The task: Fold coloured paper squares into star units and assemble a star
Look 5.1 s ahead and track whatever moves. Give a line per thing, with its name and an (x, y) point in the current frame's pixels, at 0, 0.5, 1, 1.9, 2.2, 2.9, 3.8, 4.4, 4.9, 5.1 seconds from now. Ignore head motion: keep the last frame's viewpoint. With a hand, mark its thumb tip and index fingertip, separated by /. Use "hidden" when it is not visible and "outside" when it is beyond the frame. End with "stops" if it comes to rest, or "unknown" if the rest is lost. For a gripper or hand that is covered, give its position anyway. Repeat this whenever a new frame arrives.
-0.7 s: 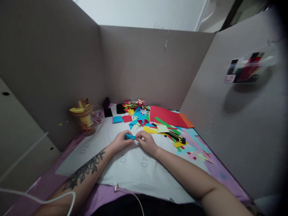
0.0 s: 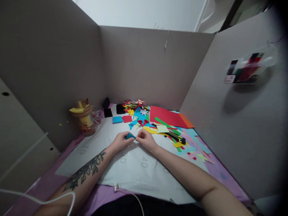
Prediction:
blue folded paper star unit: (130, 136) (129, 134) (128, 133) (129, 133) (129, 133) (128, 134) (137, 134) (139, 134) (139, 131) (137, 132)
right hand: (136, 138)/(139, 137) (137, 137)/(141, 133) (138, 136)/(142, 133) (138, 138)/(138, 141) (139, 138)/(140, 141) (136, 139)/(137, 142) (137, 138)/(137, 138) stops

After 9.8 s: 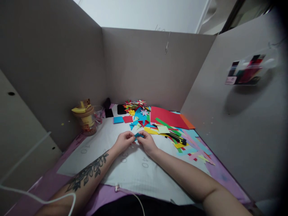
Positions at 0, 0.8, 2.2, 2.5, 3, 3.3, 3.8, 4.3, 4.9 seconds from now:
blue folded paper star unit: (139, 136) (135, 140) (136, 139) (134, 137) (136, 140) (135, 139) (134, 138) (135, 137) (137, 138)
left hand: (136, 138)/(135, 139) (135, 136)/(135, 139) (136, 137)/(136, 138) (134, 134)/(133, 137) (136, 137)/(135, 140) (134, 136)/(133, 140) (134, 141)/(136, 136) (133, 136)/(132, 133) (132, 137)/(135, 136)

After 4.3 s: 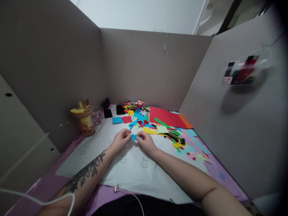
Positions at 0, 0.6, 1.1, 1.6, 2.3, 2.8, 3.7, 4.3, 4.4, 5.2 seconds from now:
left hand: (132, 136)/(131, 133) (131, 137)/(134, 136) (133, 138)/(133, 138) (131, 136)/(130, 137) (135, 139)/(134, 139) (135, 140)/(136, 141) (134, 138)/(135, 138) (135, 138)/(136, 138) (135, 138)/(137, 138) (135, 139)/(136, 141)

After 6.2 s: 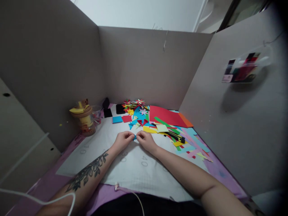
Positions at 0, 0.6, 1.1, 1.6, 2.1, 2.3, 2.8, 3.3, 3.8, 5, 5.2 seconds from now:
left hand: (134, 136)/(134, 138) (134, 136)/(134, 138) (136, 143)/(136, 135) (133, 136)/(134, 139) (134, 137)/(134, 140) (134, 139)/(134, 141) (134, 138)/(133, 141) (131, 134)/(131, 137) (130, 132)/(129, 136) (133, 137)/(133, 133) (133, 137)/(134, 133)
right hand: (138, 137)/(137, 138) (137, 137)/(136, 139) (138, 136)/(138, 138) (137, 138)/(135, 140) (137, 139)/(137, 141) (137, 139)/(137, 141) (136, 138)/(137, 141) (138, 135)/(139, 139) (141, 133)/(142, 136) (136, 137)/(136, 134) (137, 137)/(136, 135)

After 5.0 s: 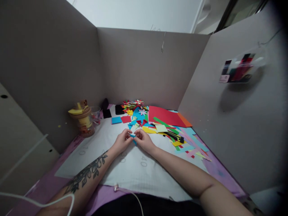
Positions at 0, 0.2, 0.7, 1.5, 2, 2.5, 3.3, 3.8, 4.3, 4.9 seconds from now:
blue folded paper star unit: (134, 139) (134, 138) (147, 125) hidden hidden hidden hidden hidden hidden hidden
pale green paper square: (161, 128) (161, 128) (161, 128) (161, 128) (161, 128) (161, 128) (162, 125) (135, 131) (135, 135) (133, 131)
left hand: (133, 138)/(132, 134) (133, 138)/(133, 134) (127, 135)/(128, 131) (129, 142)/(131, 143) (130, 143)/(132, 143) (128, 142)/(131, 143) (131, 141)/(133, 140) (130, 131)/(130, 129) (133, 136)/(131, 133) (134, 138)/(134, 138)
right hand: (135, 138)/(135, 134) (136, 137)/(136, 135) (150, 125)/(152, 123) (126, 125)/(124, 126) (124, 119)/(122, 119) (120, 120)/(119, 115) (163, 126)/(163, 124) (137, 132)/(138, 127) (136, 135)/(136, 131) (134, 137)/(131, 132)

